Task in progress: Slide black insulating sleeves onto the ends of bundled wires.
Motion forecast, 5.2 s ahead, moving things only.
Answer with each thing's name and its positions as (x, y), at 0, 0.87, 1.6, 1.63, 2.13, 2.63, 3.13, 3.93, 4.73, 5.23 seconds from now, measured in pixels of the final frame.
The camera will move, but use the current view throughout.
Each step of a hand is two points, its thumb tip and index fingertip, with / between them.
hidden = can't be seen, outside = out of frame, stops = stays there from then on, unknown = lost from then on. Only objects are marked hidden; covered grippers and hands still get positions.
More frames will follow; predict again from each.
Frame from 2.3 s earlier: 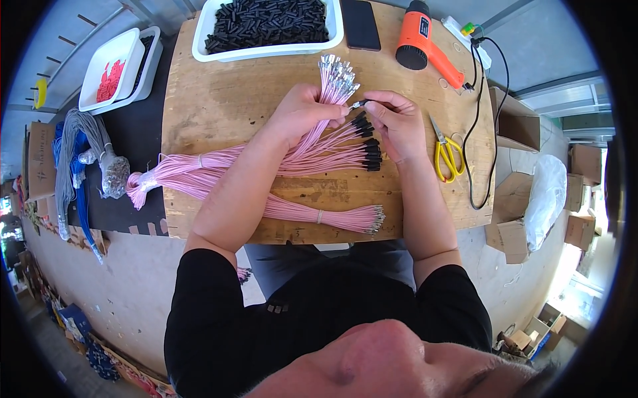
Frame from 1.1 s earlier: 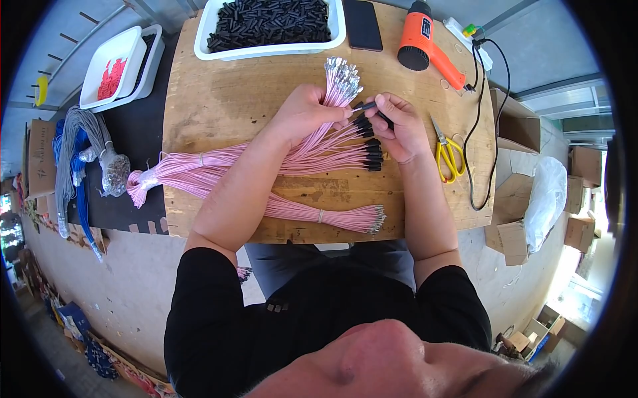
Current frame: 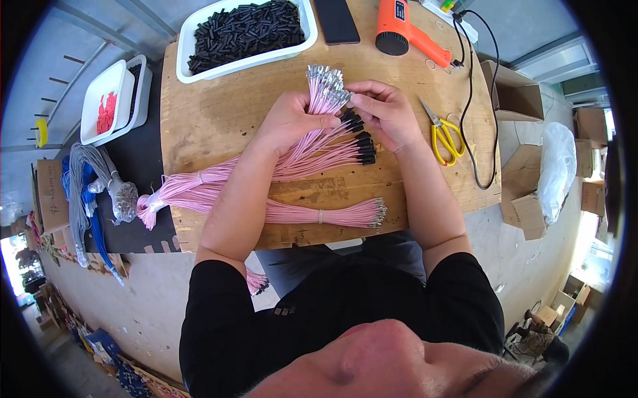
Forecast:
black insulating sleeve: hidden hidden hidden hidden (368, 86) (350, 95) (350, 94) (349, 99) (352, 99) (360, 114)
left hand: (337, 122)/(335, 112) (333, 113)/(332, 107) (332, 110)/(328, 105) (331, 110)/(328, 104) (329, 105)/(325, 101) (327, 103)/(327, 99) (330, 106)/(328, 102) (334, 108)/(330, 106) (334, 110)/(331, 108) (338, 118)/(335, 111)
right hand: (355, 97)/(348, 89) (356, 103)/(349, 93) (365, 91)/(356, 89) (374, 84)/(364, 82) (377, 82)/(367, 80) (358, 96)/(352, 89) (357, 94)/(353, 86) (358, 93)/(356, 92) (364, 89)/(354, 94) (366, 89)/(358, 90)

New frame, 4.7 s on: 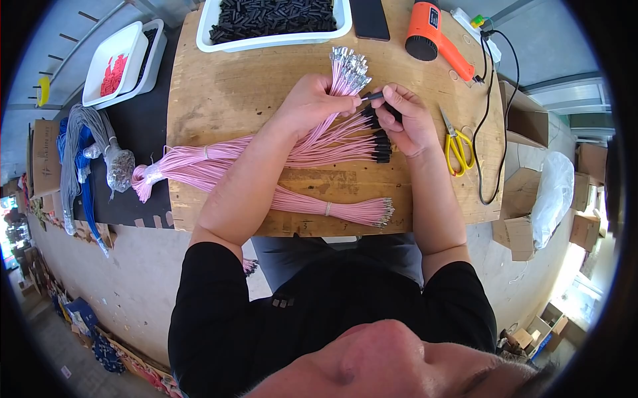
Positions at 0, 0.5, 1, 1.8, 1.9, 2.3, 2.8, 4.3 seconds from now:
handful of black sleeves: (394, 112) (404, 115) (409, 100) (396, 103) (396, 103) (395, 107) (410, 107) hidden
black insulating sleeve: (376, 96) (382, 111) hidden hidden hidden hidden hidden hidden
black insulating sleeve: hidden hidden hidden hidden hidden hidden (399, 83) (372, 93)
right hand: (390, 87)/(379, 91) (392, 88)/(384, 87) (382, 96)/(380, 87) (372, 101)/(369, 95) (372, 100)/(369, 94) (386, 91)/(378, 83) (402, 86)/(400, 77) (378, 93)/(376, 86)

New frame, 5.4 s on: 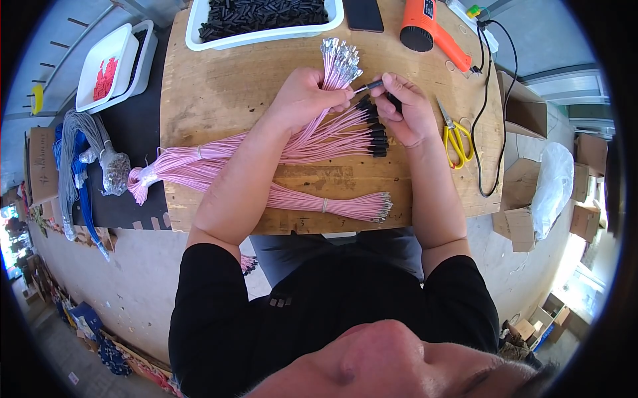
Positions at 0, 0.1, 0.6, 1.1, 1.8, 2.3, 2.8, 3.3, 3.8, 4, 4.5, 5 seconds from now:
handful of black sleeves: (394, 100) (391, 103) (393, 104) (397, 98) (402, 90) (398, 95) (391, 105) hidden hidden hidden (394, 100) (390, 104)
black insulating sleeve: hidden hidden hidden hidden hidden (391, 74) (371, 83) (369, 85) (368, 89) (367, 90) (374, 85) (371, 90)
left hand: (350, 95)/(348, 92) (351, 96)/(348, 94) (351, 95)/(347, 97) (356, 106)/(355, 99) (349, 94)/(346, 91) unknown
right hand: (390, 76)/(378, 80) (385, 79)/(374, 83) (384, 80)/(376, 84) (376, 85)/(370, 79) (406, 74)/(396, 68) (398, 76)/(383, 68) (379, 83)/(373, 76) (377, 85)/(371, 76) (375, 86)/(372, 81) (373, 86)/(371, 82) (391, 74)/(379, 79) (384, 80)/(373, 85)

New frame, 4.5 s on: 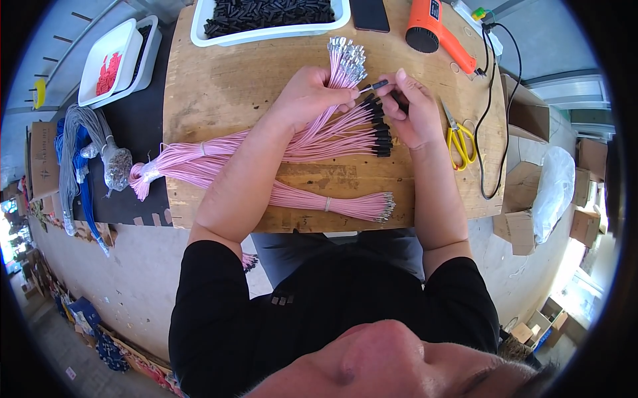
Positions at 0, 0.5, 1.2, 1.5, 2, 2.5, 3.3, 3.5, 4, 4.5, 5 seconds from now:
handful of black sleeves: (400, 100) (395, 105) (397, 97) (398, 94) (409, 91) (400, 93) (399, 89) (400, 89) (401, 90) (403, 89) (393, 103)
black insulating sleeve: hidden hidden hidden hidden (401, 74) (396, 70) (376, 84) (377, 84) (376, 86) stops
right hand: (397, 74)/(385, 79) (390, 81)/(378, 84) (383, 86)/(377, 78) (376, 92)/(373, 85) (408, 75)/(400, 66) (400, 76)/(394, 68) (383, 89)/(380, 78) (384, 87)/(381, 75) (383, 87)/(380, 77) (386, 85)/(384, 78) (389, 81)/(378, 83)

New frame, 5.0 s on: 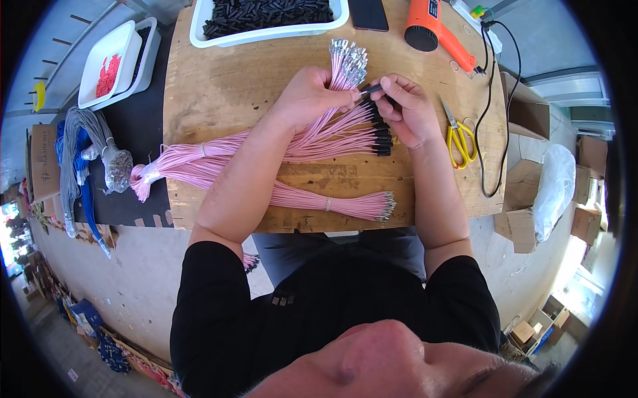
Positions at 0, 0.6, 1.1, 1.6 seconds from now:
right hand: (388, 80)/(377, 82) (395, 75)/(386, 78) (377, 87)/(372, 80) (380, 88)/(375, 82)

